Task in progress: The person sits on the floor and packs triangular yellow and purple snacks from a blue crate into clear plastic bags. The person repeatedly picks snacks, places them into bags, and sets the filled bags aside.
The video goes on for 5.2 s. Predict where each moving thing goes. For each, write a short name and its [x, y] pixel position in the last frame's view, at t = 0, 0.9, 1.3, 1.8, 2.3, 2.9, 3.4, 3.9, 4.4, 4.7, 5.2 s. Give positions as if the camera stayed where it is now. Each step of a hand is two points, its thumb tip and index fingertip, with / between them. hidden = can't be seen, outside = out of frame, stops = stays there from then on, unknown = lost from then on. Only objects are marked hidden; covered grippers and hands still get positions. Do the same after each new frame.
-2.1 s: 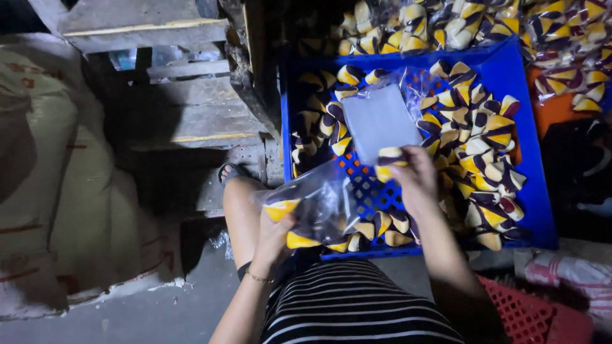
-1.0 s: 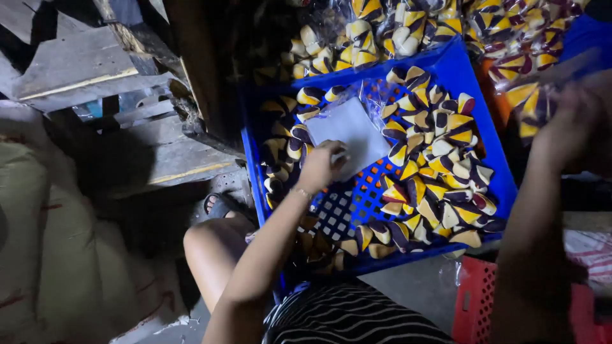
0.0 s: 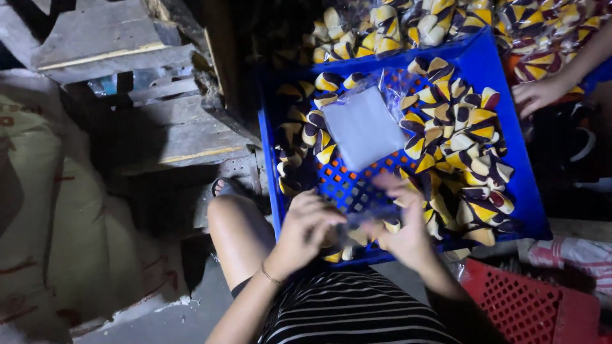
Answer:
clear plastic bag: [359, 215] [319, 231] [330, 230] [332, 237] [343, 222] [349, 254] [303, 238] [297, 236] [297, 229] [335, 241] [300, 233]
red and tan triangular snack: hidden [402, 193] [402, 193] [402, 193] [402, 193] [402, 193] [402, 193] [402, 193] [364, 174] stops
handful of yellow and purple snacks: hidden hidden [366, 180] [357, 190] [346, 200] [336, 269] [289, 264] [285, 263] [290, 257] [328, 264] [293, 259]
handful of yellow and purple snacks: hidden hidden hidden hidden hidden hidden hidden [367, 192] [366, 194] [327, 231] [271, 227]
left hand: [336, 219]/[340, 218] [288, 229]/[305, 232] [293, 236]/[310, 236] [305, 239]/[315, 232] [329, 228]/[336, 213] [337, 235]/[341, 234] [290, 231]/[287, 226] [282, 237]/[279, 230] [285, 221]/[281, 219] [331, 235]/[323, 214] [287, 227]/[284, 212]
right hand: [366, 215]/[380, 204] [415, 146]/[415, 135] [420, 154]/[398, 151] [365, 192]/[350, 184] [354, 199]/[359, 178] [348, 276]/[343, 267] [387, 207]/[385, 195] [401, 188]/[387, 178] [369, 200]/[362, 189] [340, 238]/[339, 228] [416, 189]/[424, 172]

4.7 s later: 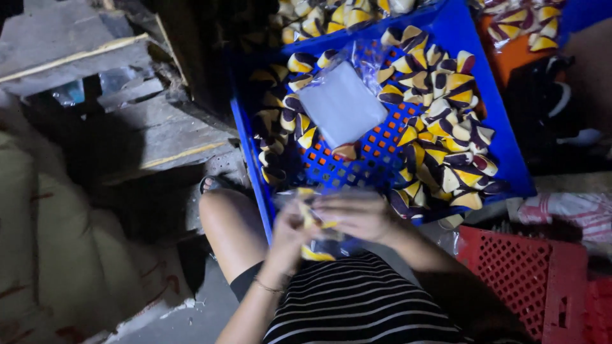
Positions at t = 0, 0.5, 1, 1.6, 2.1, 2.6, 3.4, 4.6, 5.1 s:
clear plastic bag: [323, 225] [289, 220] [290, 223] [295, 218] [295, 218] [327, 202] [533, 59] hidden hidden
clear plastic bag: hidden hidden hidden hidden hidden hidden hidden [349, 234] [332, 216]
handful of yellow and purple snacks: [320, 248] [285, 248] [284, 250] [290, 245] [291, 245] [332, 227] hidden hidden hidden
handful of yellow and purple snacks: [314, 215] [258, 218] [258, 220] [266, 213] [267, 213] [308, 199] hidden hidden hidden
handful of yellow and purple snacks: hidden hidden [379, 168] [378, 167] [383, 167] [347, 201] hidden hidden hidden
left hand: [320, 219]/[310, 199] [274, 217]/[270, 202] [272, 223]/[275, 207] [280, 211]/[282, 199] [281, 212]/[285, 203] [332, 198]/[319, 183] [341, 124]/[331, 115] [327, 218]/[321, 219] [305, 210]/[322, 207]
right hand: [328, 220]/[324, 210] [401, 164]/[408, 145] [391, 134]/[417, 127] [373, 181]/[372, 159] [380, 184]/[378, 164] [335, 213]/[334, 193] [552, 65]/[560, 53] [378, 215]/[382, 226] [370, 164]/[379, 156]

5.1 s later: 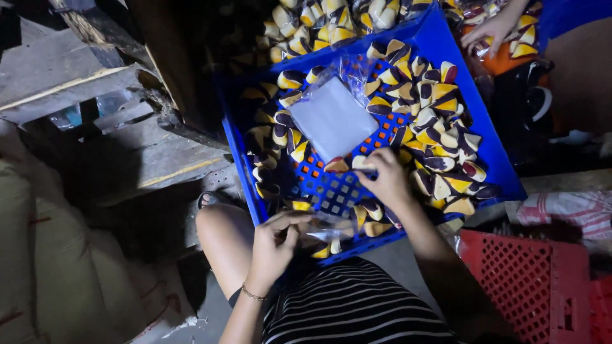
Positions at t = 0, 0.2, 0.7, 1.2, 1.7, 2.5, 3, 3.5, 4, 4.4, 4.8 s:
clear plastic bag: [323, 229] [315, 232] [322, 224] [338, 209] [341, 202] [342, 224] [312, 211] [305, 207] [302, 202] [302, 205] [295, 212]
handful of yellow and purple snacks: [362, 163] [363, 166] [360, 163] [354, 156] [347, 185] [332, 249] [303, 244] [301, 240] [294, 239] [293, 239] [285, 249]
handful of yellow and purple snacks: hidden hidden hidden hidden hidden hidden hidden hidden [381, 149] [370, 153] [394, 143]
left hand: [296, 225]/[313, 221] [288, 229]/[303, 222] [295, 228]/[311, 212] [321, 211]/[331, 202] [341, 190]/[340, 174] [343, 216]/[344, 216] [309, 211]/[309, 214] [302, 204]/[304, 209] [294, 200]/[299, 201] [291, 202]/[297, 201] [284, 211]/[290, 208]
right hand: [361, 174]/[369, 167] [400, 142]/[410, 124] [362, 176]/[357, 165] [348, 166]/[349, 153] [347, 195]/[347, 193] [347, 250]/[342, 240] [411, 184]/[413, 184] [458, 141]/[462, 123] [381, 161]/[383, 145] [376, 161]/[377, 149] [391, 153]/[401, 141]

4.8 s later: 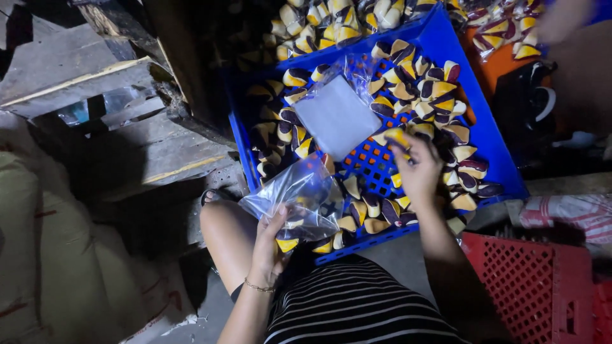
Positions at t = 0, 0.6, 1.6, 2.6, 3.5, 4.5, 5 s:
clear plastic bag: [296, 205] [298, 209] [315, 211] [286, 220] [285, 219] [316, 185] [491, 87]
handful of yellow and purple snacks: [287, 243] [287, 247] [316, 243] [275, 253] [275, 252] hidden hidden
handful of yellow and purple snacks: [396, 140] [382, 136] [305, 208] [255, 221] [256, 219] [301, 179] hidden
handful of yellow and purple snacks: hidden hidden hidden [367, 157] [364, 153] [334, 186] hidden
left hand: [286, 204]/[292, 202] [286, 210]/[293, 208] [323, 214]/[311, 203] [272, 217]/[268, 212] [269, 214]/[270, 211] [321, 180]/[314, 166] [341, 210]/[358, 196]
right hand: [392, 150]/[402, 138] [387, 141]/[381, 129] [342, 228]/[340, 194] [381, 140]/[396, 132] [355, 157]/[364, 147] [358, 206]/[358, 183] [540, 77]/[536, 80]

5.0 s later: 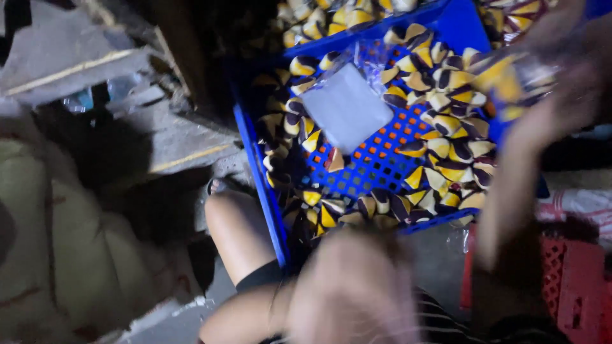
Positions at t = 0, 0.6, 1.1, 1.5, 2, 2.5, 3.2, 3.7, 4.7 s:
clear plastic bag: [516, 81] [537, 85] hidden hidden hidden hidden hidden hidden hidden
clear plastic bag: hidden hidden [349, 135] [366, 148] [351, 240] [318, 217] [343, 202] [373, 185] [300, 206]
handful of yellow and purple snacks: hidden hidden hidden hidden hidden hidden [372, 151] [349, 176] [292, 237]
left hand: [356, 222]/[374, 207] outside [288, 159]/[298, 178] [337, 168]/[332, 161] [326, 205]/[326, 210] [285, 215]/[304, 208] [326, 199]/[334, 184] [379, 201]/[360, 157] [292, 206]/[290, 208]
right hand: [574, 72]/[568, 74] [558, 79]/[558, 73] [335, 137]/[338, 134] [385, 140]/[391, 138] [366, 193]/[382, 201] [391, 127]/[388, 120] [368, 158]/[368, 143] [356, 203]/[355, 194] [392, 133]/[394, 128]

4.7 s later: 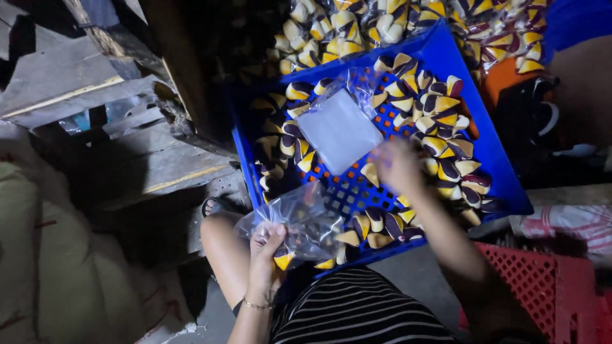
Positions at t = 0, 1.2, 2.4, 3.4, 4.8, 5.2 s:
clear plastic bag: [292, 227] [344, 232] [310, 234] [330, 218] hidden hidden
clear plastic bag: hidden hidden hidden hidden [389, 158] [353, 221]
handful of yellow and purple snacks: [284, 258] [337, 257] [300, 263] [323, 250] hidden hidden
handful of yellow and purple snacks: [371, 172] [322, 225] [282, 233] [306, 220] hidden hidden
handful of yellow and purple snacks: hidden hidden [395, 138] [368, 211] hidden hidden
left hand: [284, 227]/[282, 229] [346, 226]/[333, 220] [297, 236]/[301, 217] [330, 222]/[315, 205] [377, 158]/[375, 154] [350, 221]/[352, 221]
right hand: [380, 153]/[382, 149] [340, 224]/[336, 217] [395, 134]/[392, 130] [370, 212]/[365, 181] [420, 148]/[426, 116] [353, 226]/[369, 209]

